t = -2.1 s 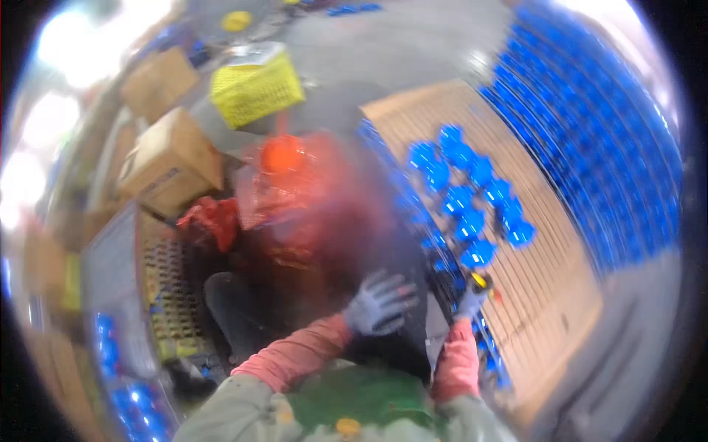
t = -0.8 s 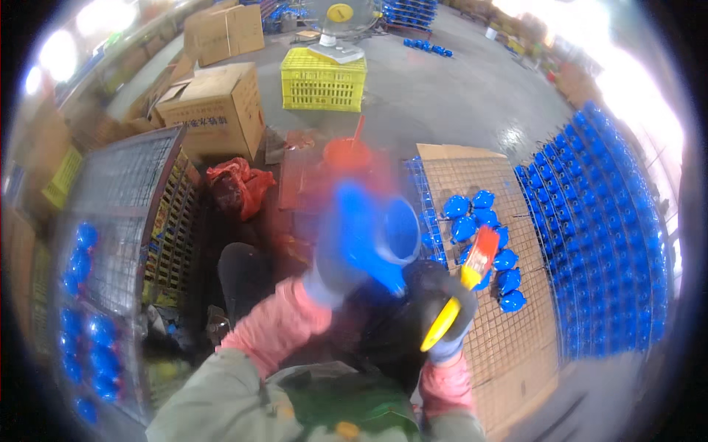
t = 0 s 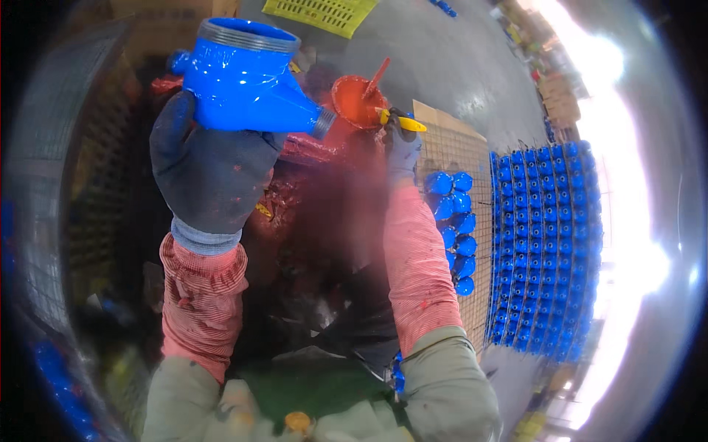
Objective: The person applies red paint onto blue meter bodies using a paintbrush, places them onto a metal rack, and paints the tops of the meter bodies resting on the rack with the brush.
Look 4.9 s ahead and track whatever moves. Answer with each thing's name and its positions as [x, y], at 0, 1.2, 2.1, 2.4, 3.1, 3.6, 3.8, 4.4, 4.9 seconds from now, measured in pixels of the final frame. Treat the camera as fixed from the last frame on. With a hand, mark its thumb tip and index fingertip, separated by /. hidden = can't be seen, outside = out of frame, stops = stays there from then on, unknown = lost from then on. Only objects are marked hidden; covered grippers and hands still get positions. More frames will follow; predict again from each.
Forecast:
yellow-handled paintbrush: [392, 118] [488, 218] [477, 211] [470, 198] [436, 177] [447, 160] [442, 164] [439, 160] [427, 149]
blue meter body: [248, 83] [401, 188] [389, 179] [379, 179] [430, 250] [380, 189] [369, 178] [378, 186] [401, 171]
left hand: [160, 103]/[219, 56] [370, 232]/[376, 162] [330, 175]/[347, 151] [293, 147]/[372, 159] [377, 202]/[416, 226] [375, 176]/[349, 153] [361, 207]/[344, 140] [354, 165]/[357, 159] [308, 136]/[371, 146]
right hand: [389, 119]/[389, 113] [522, 229]/[490, 210] [511, 220]/[480, 202] [498, 206]/[478, 188] [454, 171]/[443, 160] [475, 164]/[450, 145] [455, 162]/[445, 148] [446, 163]/[438, 152] [439, 157]/[420, 144]

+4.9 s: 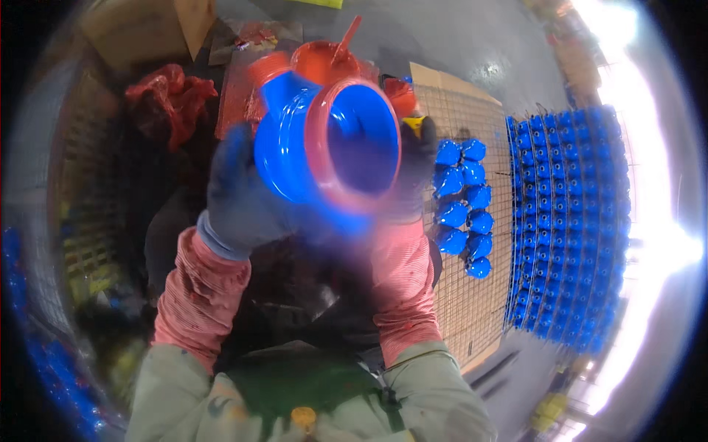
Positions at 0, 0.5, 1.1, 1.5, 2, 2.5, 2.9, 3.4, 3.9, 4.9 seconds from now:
yellow-handled paintbrush: [409, 113] [400, 129] [418, 127] [334, 104] [405, 194] [405, 335] [393, 322] [494, 288] [504, 321] [453, 273]
blue meter body: [321, 146] [323, 173] [327, 185] [323, 188] [301, 135] [281, 320] [143, 333] [20, 200] hidden hidden
left hand: [231, 120]/[319, 117] [330, 197]/[318, 134] [267, 151]/[310, 148] [354, 237]/[360, 186] [251, 112]/[313, 107] [279, 318]/[282, 326] [196, 306]/[97, 282] unknown
right hand: [425, 121]/[399, 108] [401, 115]/[392, 112] [447, 126]/[421, 113] [379, 129]/[340, 121] [425, 198]/[401, 185] [433, 345]/[421, 318] [418, 326]/[396, 306] [504, 303]/[501, 275] [512, 331]/[518, 310] [455, 267]/[459, 273]

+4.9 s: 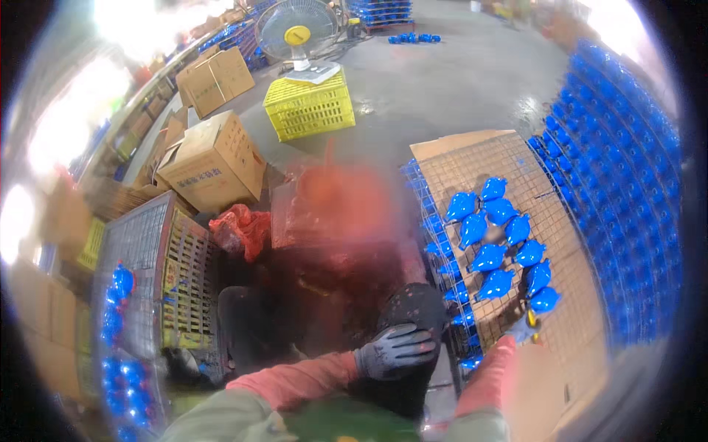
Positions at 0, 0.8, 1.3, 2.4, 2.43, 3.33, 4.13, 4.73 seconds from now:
yellow-handled paintbrush: [532, 320] [533, 327] [511, 344] [358, 181] [358, 181] [349, 178] [323, 222] [324, 217]
blue meter body: [543, 299] [543, 305] [468, 375] [206, 215] [205, 215] [229, 221] [244, 215] [270, 231]
left hand: [408, 371]/[430, 354] [403, 370]/[423, 358] [414, 361]/[434, 353] [191, 229]/[208, 205] [190, 229]/[205, 205] [282, 257]/[244, 216] [296, 271]/[259, 220] [245, 239]/[293, 231]
right hand: [532, 313]/[540, 318] [532, 317]/[541, 319] [494, 346]/[504, 342] [355, 185]/[358, 178] [355, 184]/[357, 177] [366, 172]/[354, 167] [324, 214]/[334, 208] [329, 212]/[332, 207]

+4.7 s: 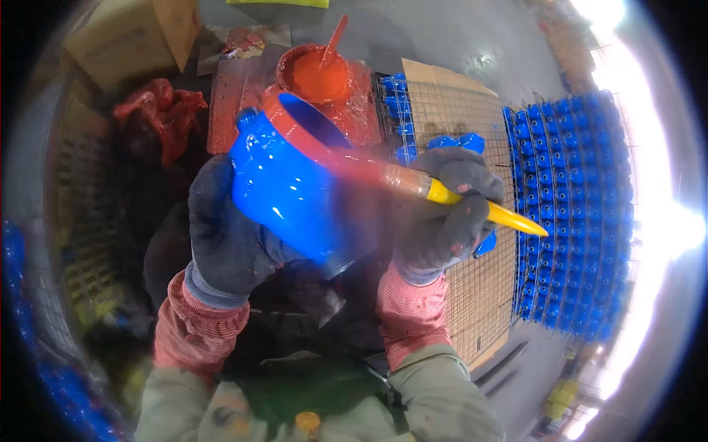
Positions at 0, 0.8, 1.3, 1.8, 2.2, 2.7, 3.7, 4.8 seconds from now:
yellow-handled paintbrush: [437, 191] [398, 151] [423, 128] [400, 145] [391, 124] [397, 117] [370, 125] [431, 247]
blue meter body: [297, 179] [323, 257] [319, 207] [313, 177] [304, 185] [300, 162] [311, 211] [287, 192]
left hand: [199, 165]/[282, 150] [302, 248]/[360, 244] [282, 168]/[311, 155] [320, 203]/[294, 132] [248, 144]/[302, 133] [241, 142]/[295, 128] [281, 171]/[336, 170] [203, 165]/[283, 137]
right hand: [473, 202]/[447, 175] [420, 139]/[410, 123] [448, 127]/[424, 114] [396, 129]/[392, 121] [409, 124]/[386, 112] [412, 118]/[389, 102] [396, 122]/[367, 113] [447, 261]/[437, 226]

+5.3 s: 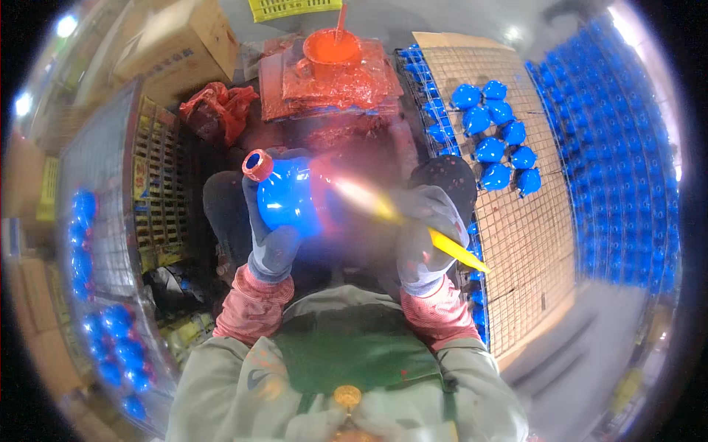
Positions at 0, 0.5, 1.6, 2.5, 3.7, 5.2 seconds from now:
yellow-handled paintbrush: [404, 220] [514, 180] [488, 207] [547, 236] [380, 50] [402, 63]
blue meter body: [293, 196] [147, 145] [91, 170] stops
blue meter body: [494, 177] [494, 177] [494, 177] [521, 224] [198, 72] [300, 38]
left hand: [292, 229]/[266, 161] [154, 160]/[146, 135] [255, 222]/[252, 200] [431, 224]/[446, 218] [167, 105]/[194, 62] [336, 125]/[286, 63]
right hand: [404, 231]/[406, 207] [523, 198]/[525, 172] [474, 188]/[487, 197] [516, 229]/[529, 224] [378, 49]/[377, 44] [418, 54]/[413, 56]

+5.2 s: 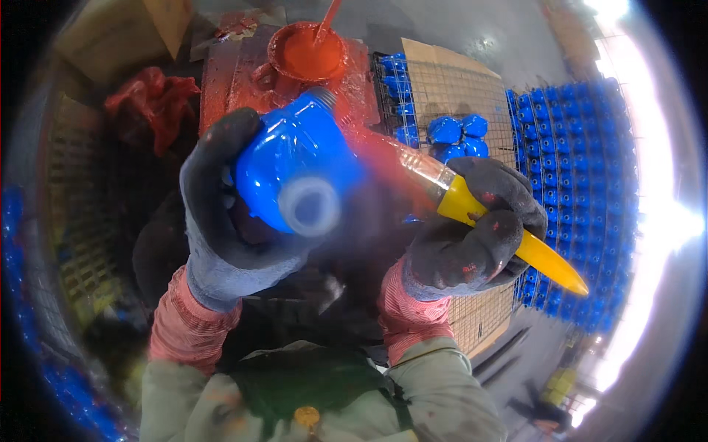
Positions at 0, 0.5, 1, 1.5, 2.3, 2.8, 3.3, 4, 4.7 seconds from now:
yellow-handled paintbrush: [459, 201] [443, 186] [408, 125] [401, 135] [394, 117] [385, 103] [408, 96] [406, 126] [368, 115]
blue meter body: [299, 166] [282, 169] [280, 198] [325, 288] [303, 159] [299, 167] [308, 162] [304, 178] [312, 188]
left hand: [312, 229]/[239, 124] [178, 161]/[250, 140] [224, 165]/[346, 192] [287, 214]/[371, 241] [309, 189]/[282, 110] [236, 134]/[296, 121] [235, 144]/[289, 121] [304, 163]/[303, 138] [272, 166]/[333, 152]
right hand: [498, 218]/[474, 182] [490, 207]/[454, 171] [445, 119]/[423, 100] [431, 123]/[408, 102] [389, 102]/[383, 91] [405, 104]/[378, 93] [430, 100]/[398, 83] [409, 110]/[405, 103] [373, 108]/[338, 96]

